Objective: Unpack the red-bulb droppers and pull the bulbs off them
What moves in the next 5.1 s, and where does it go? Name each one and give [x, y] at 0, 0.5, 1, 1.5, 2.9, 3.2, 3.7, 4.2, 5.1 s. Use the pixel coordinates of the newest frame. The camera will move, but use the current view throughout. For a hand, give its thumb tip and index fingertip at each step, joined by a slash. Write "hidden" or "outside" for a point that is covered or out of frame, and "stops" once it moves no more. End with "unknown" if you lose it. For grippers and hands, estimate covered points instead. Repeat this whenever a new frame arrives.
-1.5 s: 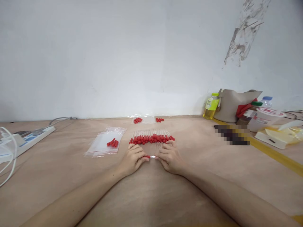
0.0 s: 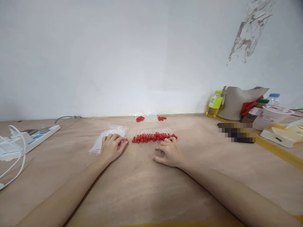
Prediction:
red dropper bulb: [134, 141] [134, 139] [128, 142] [150, 150] hidden hidden hidden hidden hidden
clear glass dropper tube: hidden hidden [136, 133] [159, 150] [158, 148] hidden hidden hidden hidden
red dropper bulb: hidden hidden hidden hidden hidden hidden [133, 140] [136, 137] [135, 132]
left hand: [127, 141]/[125, 141] [141, 140]/[141, 137] [127, 143]/[129, 140] [147, 154]/[151, 150] [126, 140]/[126, 139] [130, 141]/[130, 140] [130, 142]/[129, 139] [138, 136]/[138, 138] [132, 134]/[133, 133]
right hand: [153, 158]/[156, 151] [168, 141]/[168, 144] [165, 145]/[164, 139] [159, 151]/[157, 150] [157, 150]/[157, 149] [152, 158]/[155, 150] [158, 153]/[160, 147] [163, 149]/[165, 145] [164, 148]/[163, 140]

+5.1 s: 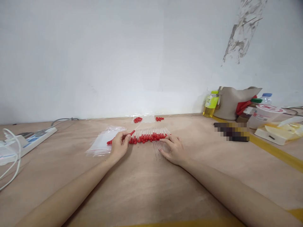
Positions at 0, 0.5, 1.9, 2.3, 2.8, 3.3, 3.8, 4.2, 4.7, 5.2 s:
red dropper bulb: [132, 133] [144, 153] [117, 138] hidden hidden hidden hidden hidden hidden hidden
clear glass dropper tube: [138, 127] [153, 152] [156, 147] hidden hidden hidden hidden hidden hidden hidden
red dropper bulb: hidden hidden hidden hidden [138, 137] [133, 133] [144, 153] [143, 158] [141, 160] [116, 135]
clear glass dropper tube: hidden hidden hidden hidden hidden [137, 126] [153, 153] [151, 158] [150, 160] [157, 145]
left hand: [129, 135]/[130, 134] [138, 154]/[142, 154] [117, 139]/[117, 133] [122, 141]/[120, 140] [141, 138]/[142, 134] [133, 137]/[135, 134] [136, 157]/[141, 156] [143, 158]/[144, 159] [140, 160]/[140, 163] [115, 137]/[118, 134]
right hand: [161, 148]/[160, 140] [155, 154]/[151, 150] [156, 146]/[153, 147] [149, 156]/[151, 151] [156, 147]/[157, 146] [164, 142]/[166, 145] [158, 154]/[156, 151] [156, 159]/[157, 161] [157, 160]/[159, 163] [159, 146]/[156, 146]

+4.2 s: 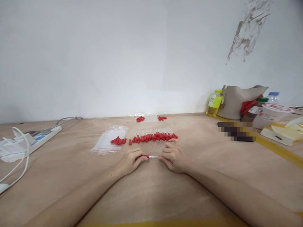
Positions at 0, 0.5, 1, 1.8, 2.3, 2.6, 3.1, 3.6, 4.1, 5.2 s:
red dropper bulb: [146, 156] [145, 159] [120, 133] hidden hidden hidden hidden hidden hidden hidden
clear glass dropper tube: [154, 157] [154, 159] [161, 144] hidden hidden hidden hidden hidden hidden hidden
red dropper bulb: hidden hidden hidden hidden hidden hidden [144, 136] [145, 147] [150, 154] [116, 133]
clear glass dropper tube: hidden hidden hidden hidden hidden hidden hidden [156, 148] [157, 154] [167, 142]
left hand: [146, 157]/[148, 158] [144, 158]/[144, 161] [118, 136]/[121, 133] [146, 151]/[147, 151] [147, 144]/[146, 142] [146, 140]/[145, 137] [148, 136]/[149, 135] [140, 150]/[143, 147] [152, 155]/[152, 152] [116, 135]/[115, 131]
right hand: [160, 158]/[160, 160] [160, 159]/[163, 162] [162, 145]/[159, 145] [153, 157]/[158, 155] [167, 142]/[168, 147] [170, 138]/[174, 147] [170, 138]/[173, 148] [161, 155]/[159, 139] [158, 155]/[157, 156] [171, 143]/[169, 144]

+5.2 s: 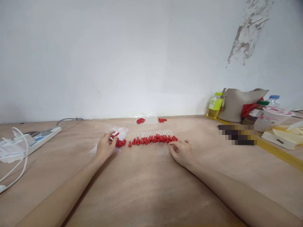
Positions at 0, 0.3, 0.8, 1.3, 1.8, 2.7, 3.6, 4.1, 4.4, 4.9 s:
red dropper bulb: [116, 134] [116, 140] hidden hidden hidden hidden hidden hidden hidden hidden
red dropper bulb: hidden hidden hidden [135, 136] [150, 152] [152, 158] [118, 137] hidden hidden hidden
clear glass dropper tube: hidden hidden hidden [139, 132] [159, 152] [158, 159] [169, 146] hidden hidden hidden
red dropper bulb: hidden hidden hidden hidden hidden hidden [134, 142] [134, 142] [134, 142] [129, 136]
left hand: [116, 137]/[116, 132] [121, 139]/[120, 139] [134, 140]/[131, 141] [136, 136]/[134, 139] [148, 154]/[147, 154] [150, 158]/[149, 161] [120, 139]/[118, 136] [125, 141]/[124, 141] [134, 138]/[131, 140] [131, 134]/[129, 137]
right hand: [171, 146]/[169, 146] [165, 150]/[165, 149] [162, 154]/[163, 148] [170, 141]/[170, 148] [162, 154]/[160, 146] [161, 158]/[160, 160] [173, 147]/[171, 147] [166, 153]/[168, 150] [170, 146]/[168, 147] [176, 140]/[175, 138]

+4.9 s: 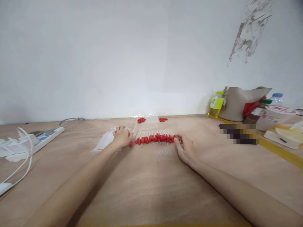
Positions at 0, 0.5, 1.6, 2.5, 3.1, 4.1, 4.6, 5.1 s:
red dropper bulb: [130, 136] [149, 152] [150, 161] [120, 137] hidden hidden hidden hidden
clear glass dropper tube: [135, 129] [158, 152] [157, 161] [156, 149] hidden hidden hidden hidden
red dropper bulb: hidden hidden [137, 141] [137, 141] [137, 141] [148, 151] [149, 155] [140, 152]
clear glass dropper tube: hidden hidden hidden hidden [140, 134] [157, 149] [156, 155] [163, 154]
left hand: [132, 133]/[130, 136] [148, 153]/[147, 155] [150, 161]/[147, 164] [121, 137]/[121, 137] [131, 139]/[131, 139] [147, 151]/[145, 153] [148, 155]/[148, 157] [138, 154]/[141, 156]
right hand: [176, 139]/[175, 137] [162, 155]/[159, 147] [160, 161]/[160, 163] [156, 147]/[156, 150] [147, 161]/[152, 155] [162, 154]/[161, 145] [159, 156]/[158, 157] [167, 153]/[166, 156]

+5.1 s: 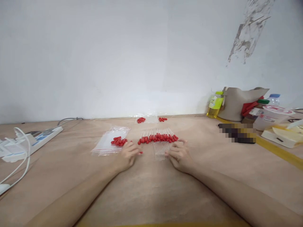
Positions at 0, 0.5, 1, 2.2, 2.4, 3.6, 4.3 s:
red dropper bulb: [141, 153] [119, 133] [115, 142] hidden hidden hidden hidden
clear glass dropper tube: [164, 154] [160, 145] [155, 150] hidden hidden hidden hidden
red dropper bulb: [139, 142] [139, 142] [139, 142] [140, 141] [134, 136] [143, 156] hidden
clear glass dropper tube: hidden hidden [142, 135] [142, 134] [137, 128] [160, 157] [154, 150]
left hand: [138, 154]/[141, 156] [118, 135]/[119, 130] [120, 139]/[120, 140] [139, 143]/[139, 140] [134, 139]/[135, 136] [142, 157]/[142, 160] [129, 143]/[129, 143]
right hand: [167, 153]/[166, 156] [162, 146]/[160, 148] [154, 152]/[156, 153] [170, 144]/[171, 149] [172, 143]/[171, 147] [166, 155]/[166, 159] [153, 150]/[152, 152]

